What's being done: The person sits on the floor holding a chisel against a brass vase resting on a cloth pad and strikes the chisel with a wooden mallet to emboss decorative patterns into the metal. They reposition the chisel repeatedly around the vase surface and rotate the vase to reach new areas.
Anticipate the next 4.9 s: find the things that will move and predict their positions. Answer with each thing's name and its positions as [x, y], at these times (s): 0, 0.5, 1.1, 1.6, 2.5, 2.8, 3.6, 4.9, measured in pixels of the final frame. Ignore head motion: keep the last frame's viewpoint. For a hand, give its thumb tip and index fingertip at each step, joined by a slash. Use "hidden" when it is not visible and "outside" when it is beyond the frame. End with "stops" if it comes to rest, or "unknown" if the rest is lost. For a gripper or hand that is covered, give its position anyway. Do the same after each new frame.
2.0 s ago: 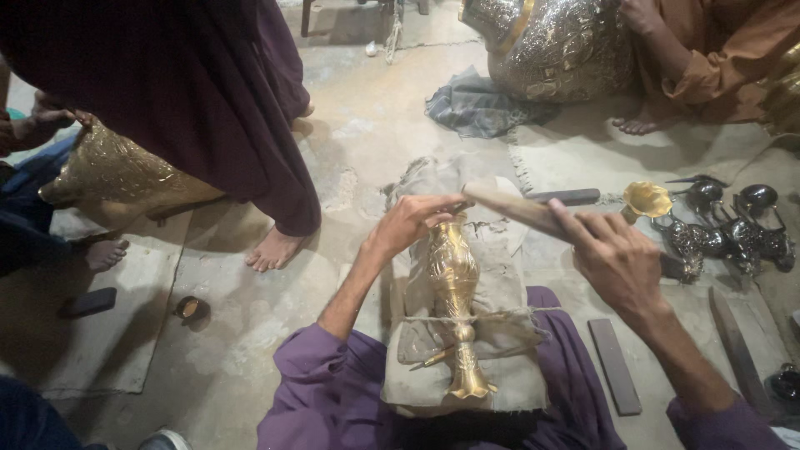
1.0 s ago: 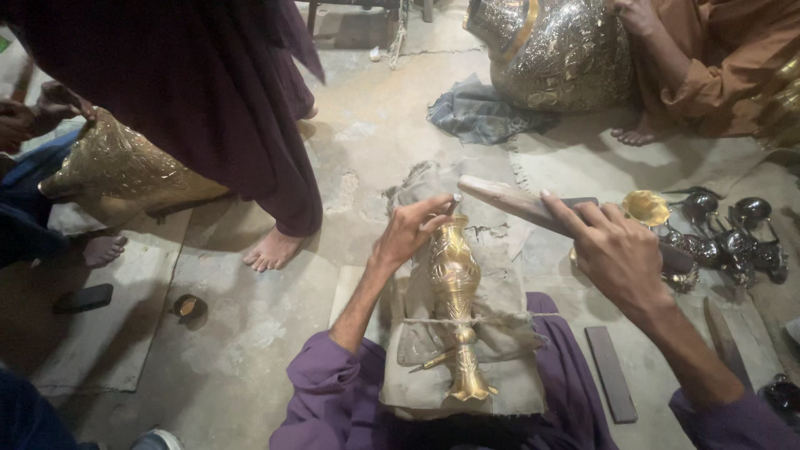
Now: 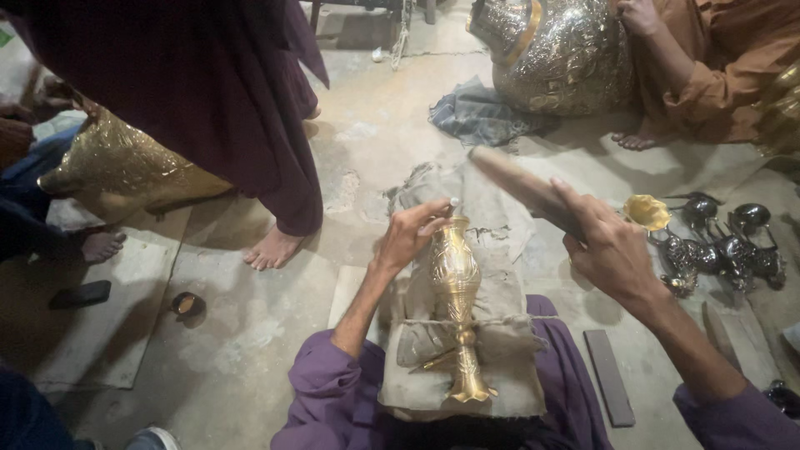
flat wooden mallet stick: [559, 210] [556, 212] [558, 222] [549, 237] [555, 213] [560, 221] [486, 364] [563, 347]
small metal chisel: [451, 209] [443, 207] [441, 206] [458, 205] [446, 204] [446, 204] [411, 320] [215, 352]
left hand: [456, 215]/[458, 191] [450, 215]/[446, 186] [449, 216]/[447, 185] [458, 216]/[461, 188] [453, 215]/[449, 185] [450, 212]/[448, 186] [438, 334]/[410, 309] [216, 329]/[234, 332]
right hand: [567, 232]/[554, 176] [563, 225]/[548, 180] [573, 230]/[534, 197] [564, 257]/[534, 216] [558, 233]/[535, 186] [573, 228]/[527, 197] [503, 395]/[497, 359] [501, 353]/[523, 342]

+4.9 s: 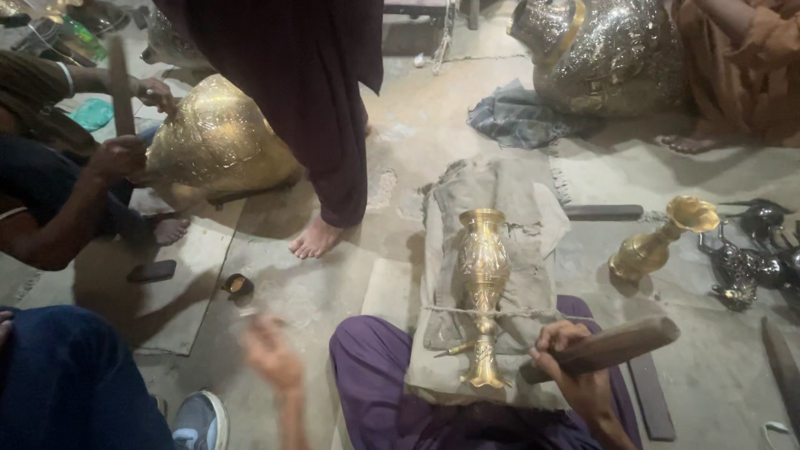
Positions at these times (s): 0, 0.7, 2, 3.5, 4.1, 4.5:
flat wooden mallet stick: [598, 351] [588, 364] [586, 262] [601, 214] stops
small metal chisel: [260, 329] [208, 314] [481, 196] [492, 206] stops
left hand: [262, 308]/[277, 313] [217, 296]/[233, 300] [485, 210]/[483, 171] [491, 216]/[497, 188] stops
right hand: [532, 353]/[555, 343] [525, 363]/[544, 358] [577, 299]/[594, 253] [612, 235]/[592, 194] [619, 239]/[592, 191] [610, 233]/[589, 190]

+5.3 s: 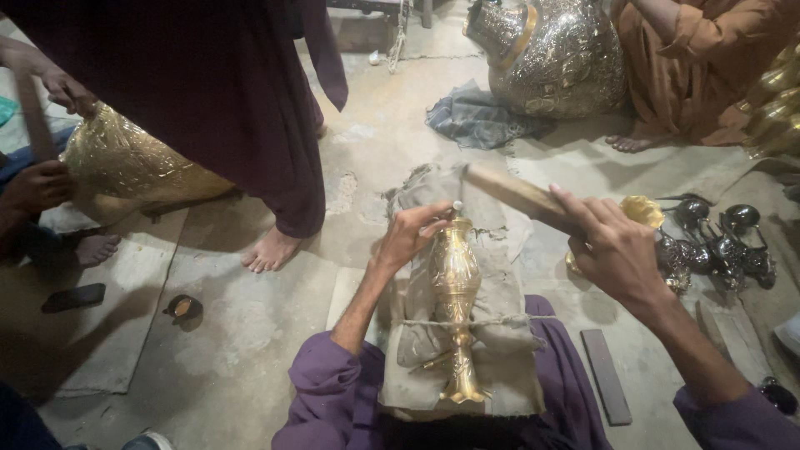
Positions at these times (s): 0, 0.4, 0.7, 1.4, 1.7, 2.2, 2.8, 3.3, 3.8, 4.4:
flat wooden mallet stick: [562, 215] [566, 223] [566, 218] [559, 216] [564, 235] [565, 223] [558, 215] [497, 335] [462, 388] [550, 328]
small metal chisel: [455, 210] [450, 210] [448, 209] [451, 207] [457, 206] [452, 208] [450, 206] [389, 279] [411, 313] [378, 248]
left hand: [453, 222]/[458, 195] [453, 218]/[455, 191] [453, 218]/[454, 190] [456, 216]/[454, 188] [458, 219]/[461, 189] [453, 218]/[454, 190] [454, 217]/[452, 188] [411, 281]/[396, 270] [431, 317]/[407, 302] [403, 252]/[383, 231]
right hand: [571, 233]/[552, 187] [570, 228]/[535, 201] [573, 228]/[540, 193] [574, 238]/[548, 191] [575, 243]/[543, 211] [577, 233]/[538, 197] [566, 225]/[542, 193] [513, 372]/[496, 334] [489, 400]/[473, 369] [509, 352]/[520, 336]

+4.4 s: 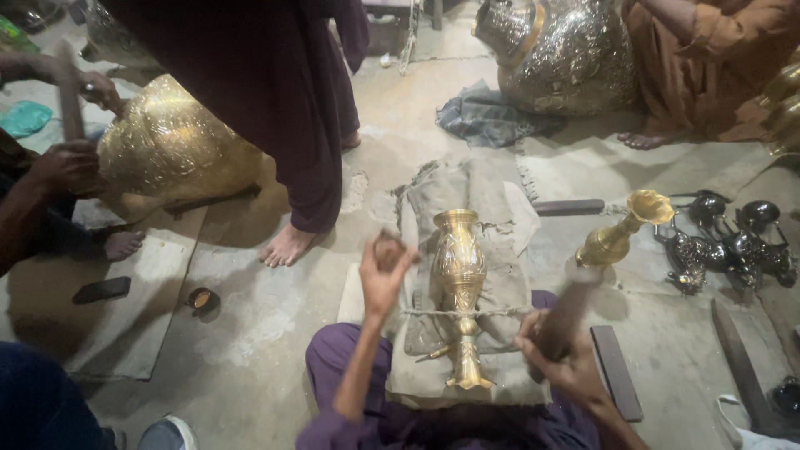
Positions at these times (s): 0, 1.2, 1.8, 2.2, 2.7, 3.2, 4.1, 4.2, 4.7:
flat wooden mallet stick: [559, 324] [574, 234] [569, 210] [576, 217] [570, 211] [569, 208] [562, 203] [572, 213] [566, 216]
small metal chisel: [388, 244] [464, 212] [457, 206] [453, 206] [459, 206] [455, 204] [454, 206] [452, 209] [462, 203]
left hand: [412, 248]/[393, 227] [462, 221]/[472, 196] [458, 216]/[461, 189] [460, 214]/[459, 186] [461, 215]/[464, 188] [460, 215]/[459, 189] [458, 216]/[458, 190] [460, 216]/[461, 190] [465, 214]/[465, 187]
right hand: [518, 346]/[529, 331] [582, 249]/[571, 207] [575, 229]/[569, 183] [582, 223]/[548, 191] [581, 224]/[554, 181] [578, 218]/[550, 181] [578, 210]/[544, 182] [582, 213]/[542, 188] [582, 232]/[550, 192]

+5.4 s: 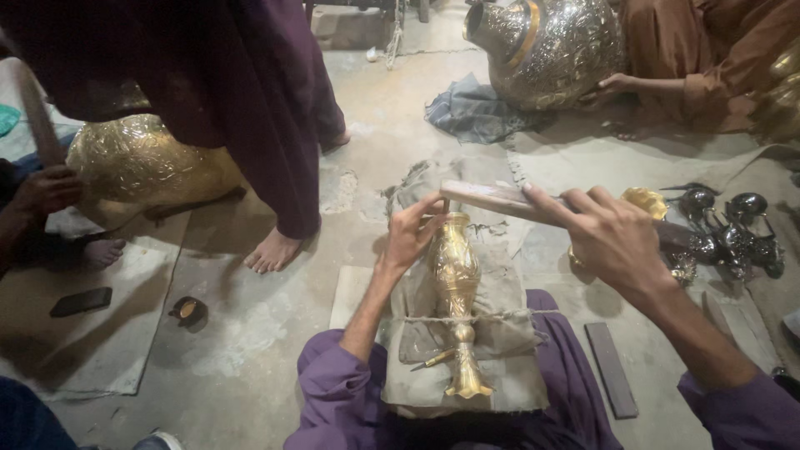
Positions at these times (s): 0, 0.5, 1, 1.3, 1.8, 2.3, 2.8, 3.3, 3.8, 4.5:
flat wooden mallet stick: [564, 214] [562, 213] [561, 228] [512, 328] [470, 387] [528, 350] [543, 291] [531, 262] [565, 233] [560, 210]
small metal chisel: [446, 205] [445, 205] [440, 203] [399, 265] [417, 312] [383, 275] [450, 199] [466, 210] [465, 210] [449, 203]
left hand: [453, 215]/[450, 185] [452, 213]/[447, 184] [444, 212]/[439, 189] [415, 268]/[403, 260] [438, 317]/[414, 302] [406, 278]/[380, 262] [446, 214]/[451, 183] [457, 224]/[474, 200] [456, 225]/[471, 201] [451, 215]/[450, 188]
right hand: [580, 224]/[535, 188] [573, 224]/[532, 188] [573, 236]/[538, 204] [525, 362]/[507, 323] [495, 393]/[479, 363] [514, 364]/[514, 340] [524, 316]/[530, 295] [542, 286]/[536, 243] [564, 258]/[564, 216] [569, 231]/[556, 186]

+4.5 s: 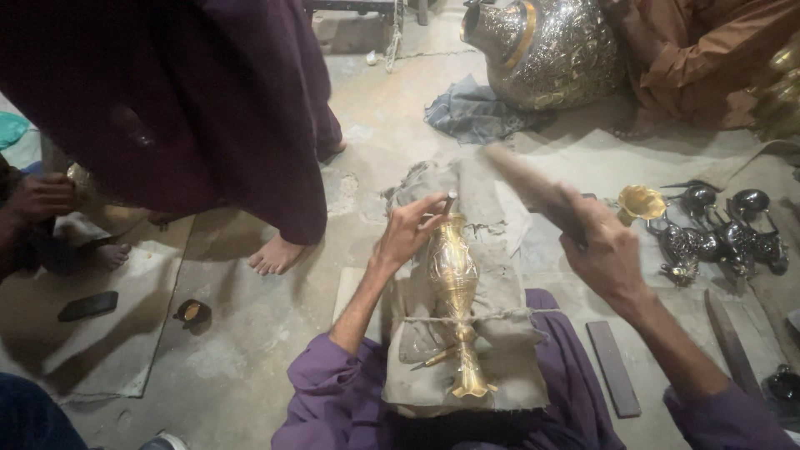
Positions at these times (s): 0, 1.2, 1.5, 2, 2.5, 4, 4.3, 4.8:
flat wooden mallet stick: [559, 209] [561, 216] [563, 220] [559, 220] [557, 223] [559, 213] [563, 224] [536, 293]
small metal chisel: [449, 204] [448, 204] [454, 205] [450, 206] [443, 206] [450, 202] [448, 203] [399, 249]
left hand: [450, 216]/[449, 188] [449, 217]/[449, 190] [449, 217]/[454, 190] [449, 217]/[451, 193] [448, 215]/[446, 187] [450, 216]/[447, 185] [452, 215]/[449, 185] [417, 249]/[398, 229]
right hand: [568, 230]/[553, 185] [564, 226]/[541, 190] [575, 228]/[545, 195] [570, 225]/[537, 192] [566, 227]/[537, 193] [570, 226]/[543, 191] [569, 232]/[546, 195] [536, 328]/[532, 294]

